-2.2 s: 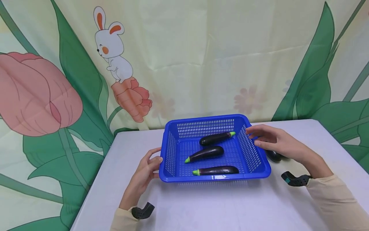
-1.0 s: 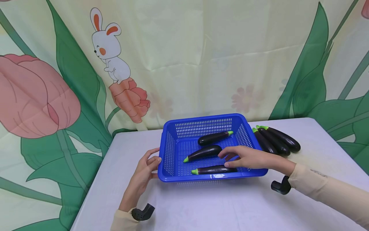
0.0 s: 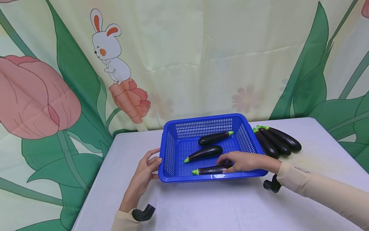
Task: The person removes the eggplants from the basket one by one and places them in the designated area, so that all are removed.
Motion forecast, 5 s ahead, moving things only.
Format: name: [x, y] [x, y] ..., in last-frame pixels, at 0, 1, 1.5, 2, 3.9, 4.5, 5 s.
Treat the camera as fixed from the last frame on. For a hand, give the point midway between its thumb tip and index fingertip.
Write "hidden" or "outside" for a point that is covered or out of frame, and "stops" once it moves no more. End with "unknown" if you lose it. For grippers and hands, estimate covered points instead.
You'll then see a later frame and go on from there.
purple eggplant with green stem: [214, 170] [213, 165] [218, 156] [227, 149] hidden hidden [301, 130]
right hand: [221, 170] [221, 165] [227, 158] [238, 150] unknown

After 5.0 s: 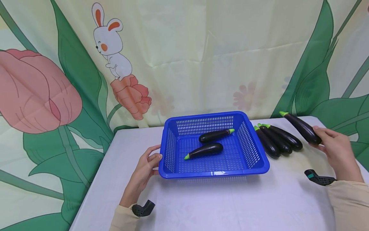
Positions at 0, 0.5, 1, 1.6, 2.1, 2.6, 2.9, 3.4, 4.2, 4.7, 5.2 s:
purple eggplant with green stem: [302, 128] [299, 132] [298, 134] [292, 132] stops
right hand: [315, 128] [314, 132] [318, 132] [307, 131] [308, 131] [308, 131] [311, 131] [313, 130] [299, 118] [278, 119] [259, 119]

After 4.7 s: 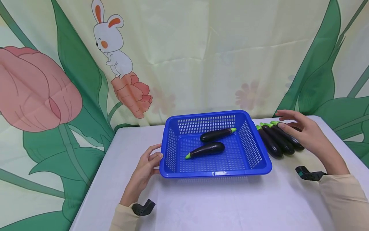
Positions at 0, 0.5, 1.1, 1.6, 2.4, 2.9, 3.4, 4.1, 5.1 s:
purple eggplant with green stem: [207, 150] [207, 150] [207, 150] [207, 150] [206, 150] [206, 150] [206, 150] [200, 144] [220, 136]
right hand: [282, 119] [262, 119] [234, 135] [221, 144] [213, 150] [213, 150] [214, 150] [210, 144] [232, 139]

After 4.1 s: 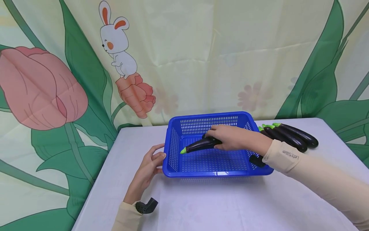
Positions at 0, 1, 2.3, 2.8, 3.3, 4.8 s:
purple eggplant with green stem: [203, 144] [222, 136] [278, 118] [304, 110] [317, 112] [317, 133]
right hand: [212, 144] [234, 139] [292, 126] [319, 116] [335, 118] [338, 136]

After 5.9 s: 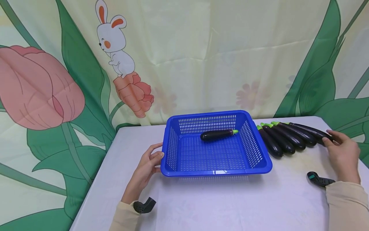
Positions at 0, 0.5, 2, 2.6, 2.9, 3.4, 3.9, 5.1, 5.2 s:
right hand: [332, 134] [335, 131] [308, 113] [264, 121] [251, 123] [235, 126] [225, 130] [223, 135] [223, 135]

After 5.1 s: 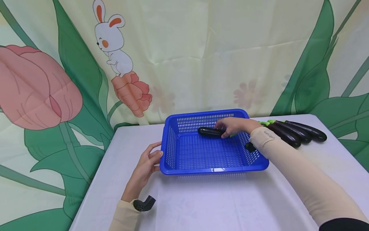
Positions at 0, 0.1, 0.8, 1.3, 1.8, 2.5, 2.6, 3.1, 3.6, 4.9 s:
purple eggplant with green stem: [215, 133] [215, 133] [214, 134] [212, 132] [222, 125] [255, 118] [259, 118] [263, 129] [259, 134] [262, 140]
right hand: [221, 134] [221, 134] [219, 136] [218, 136] [230, 128] [264, 121] [268, 122] [272, 130] [265, 136] [267, 143]

